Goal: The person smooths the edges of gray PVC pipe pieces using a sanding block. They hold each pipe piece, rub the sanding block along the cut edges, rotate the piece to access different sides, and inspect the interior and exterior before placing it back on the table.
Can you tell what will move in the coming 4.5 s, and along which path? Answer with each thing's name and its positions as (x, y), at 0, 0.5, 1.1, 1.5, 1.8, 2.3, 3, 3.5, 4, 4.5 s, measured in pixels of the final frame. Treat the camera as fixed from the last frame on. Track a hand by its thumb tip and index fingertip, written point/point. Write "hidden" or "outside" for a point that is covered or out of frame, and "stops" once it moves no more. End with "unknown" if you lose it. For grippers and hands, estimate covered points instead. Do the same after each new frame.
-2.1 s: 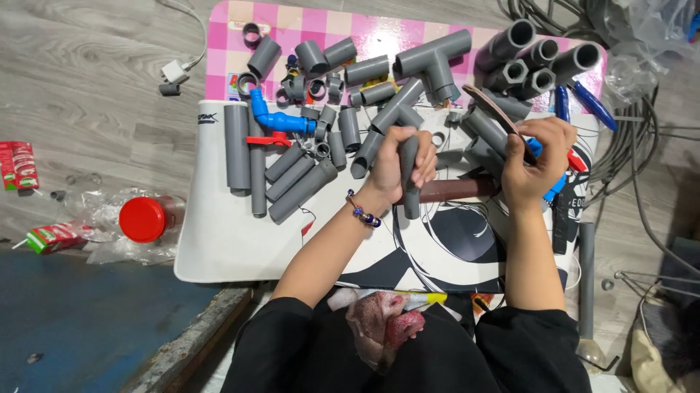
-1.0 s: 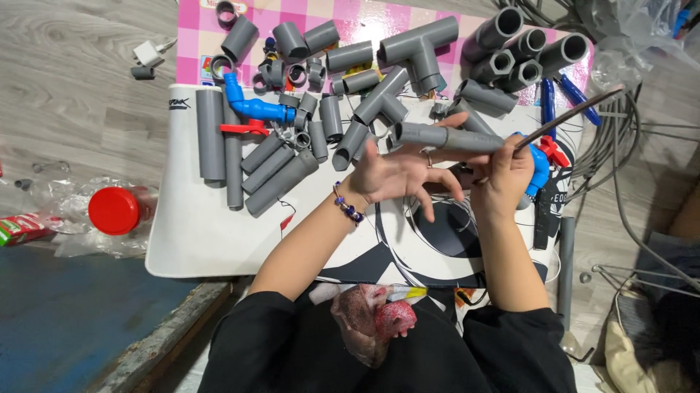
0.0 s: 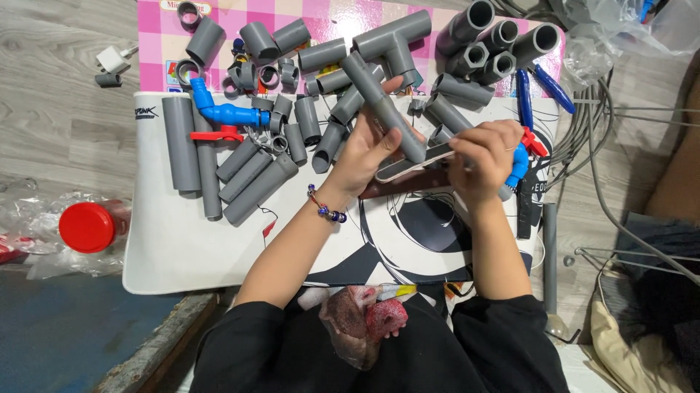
gray PVC pipe with angled cut end: (383, 107) (372, 100) (383, 105) (378, 104) (370, 92) (384, 115) (376, 112) (372, 107) (386, 123) (385, 122)
long black sanding file: (424, 160) (500, 127) (407, 164) (414, 164) (437, 160) (420, 161) (391, 175) (449, 92) (451, 86) (451, 86)
left hand: (401, 132)/(398, 82) (391, 122)/(384, 73) (397, 131)/(394, 80) (396, 126)/(390, 77) (383, 114)/(382, 73) (399, 143)/(397, 128) (389, 143)/(385, 93) (382, 134)/(380, 90) (398, 150)/(398, 97) (395, 146)/(396, 99)
right hand: (454, 151)/(452, 144) (491, 145)/(484, 149) (429, 155)/(432, 153) (433, 151)/(437, 154) (458, 148)/(456, 140) (425, 161)/(423, 151) (407, 163)/(404, 166) (457, 105)/(474, 93) (389, 186)/(407, 170) (397, 176)/(401, 167)

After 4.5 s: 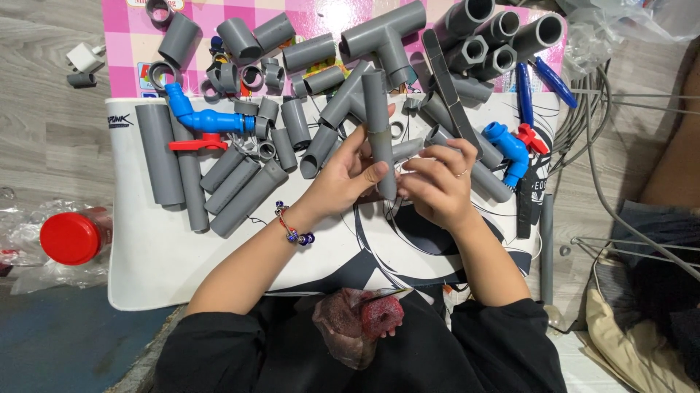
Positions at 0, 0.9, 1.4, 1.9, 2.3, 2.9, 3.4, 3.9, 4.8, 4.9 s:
gray PVC pipe with angled cut end: (380, 134) (429, 182) (421, 192) (425, 198) (420, 193) (431, 194) (433, 189) (427, 187) (457, 177) (453, 180)
left hand: (392, 161)/(391, 109) (374, 174)/(399, 121) (372, 174)/(394, 123) (372, 176)/(392, 124) (378, 175)/(394, 125) stops
right hand: (395, 192)/(398, 181) (421, 174)/(447, 173) (399, 191)/(414, 210) (409, 205)/(422, 218) (406, 198)/(418, 209) (425, 203)/(429, 212) (421, 197)/(430, 207) (416, 193)/(423, 204) (462, 171)/(473, 166) (458, 171)/(471, 169)

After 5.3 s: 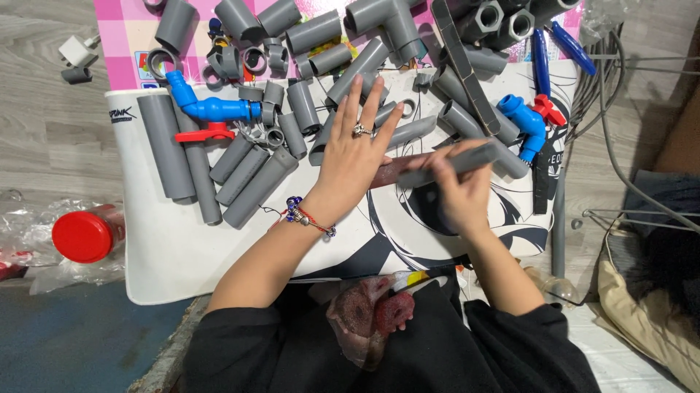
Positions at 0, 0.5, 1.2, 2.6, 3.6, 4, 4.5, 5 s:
gray PVC pipe with angled cut end: (447, 166) (462, 152) (477, 174) (424, 226) (455, 211) (454, 211) (455, 214) (428, 219)
left hand: (386, 158)/(402, 104) (389, 156)/(403, 104) (388, 155)/(403, 105) (404, 175)/(410, 109) stops
right hand: (431, 159)/(450, 151) (455, 142)/(470, 139) (476, 165)/(487, 156) (404, 197)/(419, 198) (437, 177)/(450, 180) (438, 182)/(449, 182) (438, 184)/(444, 181) (425, 191)/(423, 193)

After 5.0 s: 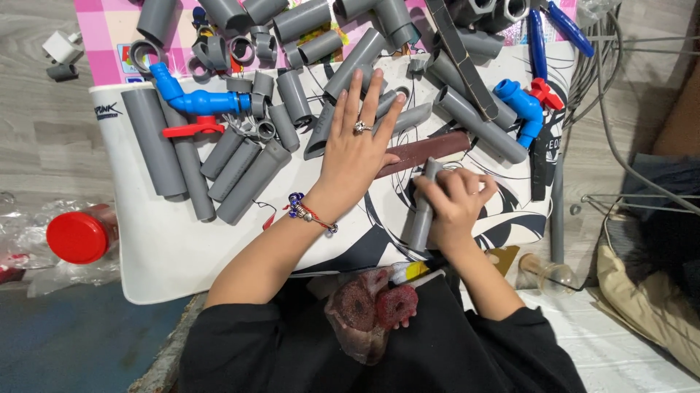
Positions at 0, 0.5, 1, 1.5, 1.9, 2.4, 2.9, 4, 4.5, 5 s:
gray PVC pipe with angled cut end: (424, 204) (459, 203) (506, 185) (456, 197) (448, 192) (502, 192) (474, 202) (493, 172) (485, 182) (485, 184)
left hand: (399, 163)/(404, 93) (399, 162)/(404, 97) (412, 173)/(438, 132) (409, 169)/(427, 143) (407, 169)/(425, 144) (438, 192)/(449, 150) (431, 194)/(446, 180) (400, 141)/(397, 140) (415, 174)/(438, 146) (419, 184)/(424, 160)
right hand: (421, 176)/(419, 178) (438, 173)/(439, 175) (481, 168)/(483, 159) (448, 169)/(453, 177) (445, 170)/(447, 173) (484, 184)/(476, 170) (453, 202)/(452, 183) (508, 185)/(509, 171) (478, 190)/(490, 188) (480, 198)/(500, 187)

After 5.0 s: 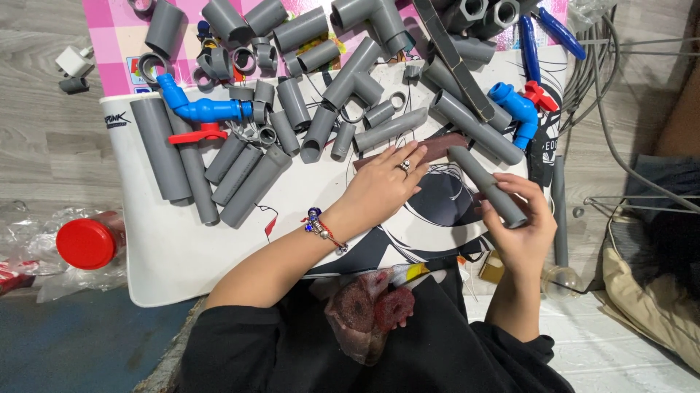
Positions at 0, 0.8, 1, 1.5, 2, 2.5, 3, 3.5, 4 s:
gray PVC pipe with angled cut end: (487, 186) (464, 193) (453, 201) (449, 203) (455, 200) (484, 198) (473, 189) (466, 171) (455, 168)
left hand: (421, 187)/(427, 164) (417, 189)/(425, 164) (418, 189)/(426, 162) (417, 190)/(425, 164) (419, 190)/(426, 163) (449, 206)/(458, 175) (435, 185)/(450, 172) (400, 144)/(404, 132) (414, 164)/(426, 142)
right hand: (482, 200)/(501, 188) (448, 167)/(455, 156) (435, 177)/(441, 167) (431, 176)/(439, 168) (433, 176)/(439, 168) (464, 197)/(459, 186) (495, 177)/(567, 180) (458, 176)/(466, 155) (460, 178)/(459, 158)

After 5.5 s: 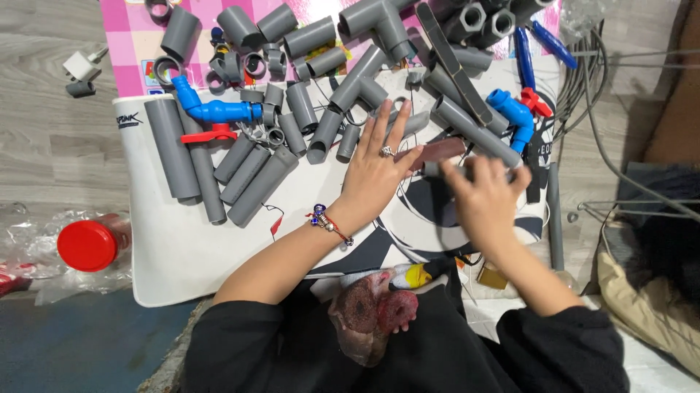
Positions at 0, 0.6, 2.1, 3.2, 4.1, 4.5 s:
gray PVC pipe with angled cut end: (448, 171) (462, 182) (427, 184) (434, 174) (412, 148) (433, 131)
left hand: (411, 170)/(421, 146) (432, 177)/(437, 140) (414, 167)/(440, 169) (396, 139)/(400, 174) (362, 147)/(407, 158) (398, 148)/(409, 185)
right hand: (461, 174)/(448, 170) (473, 182)/(459, 167) (437, 187)/(433, 172) (441, 180)/(440, 163) (407, 177)/(405, 144) (421, 167)/(409, 162)

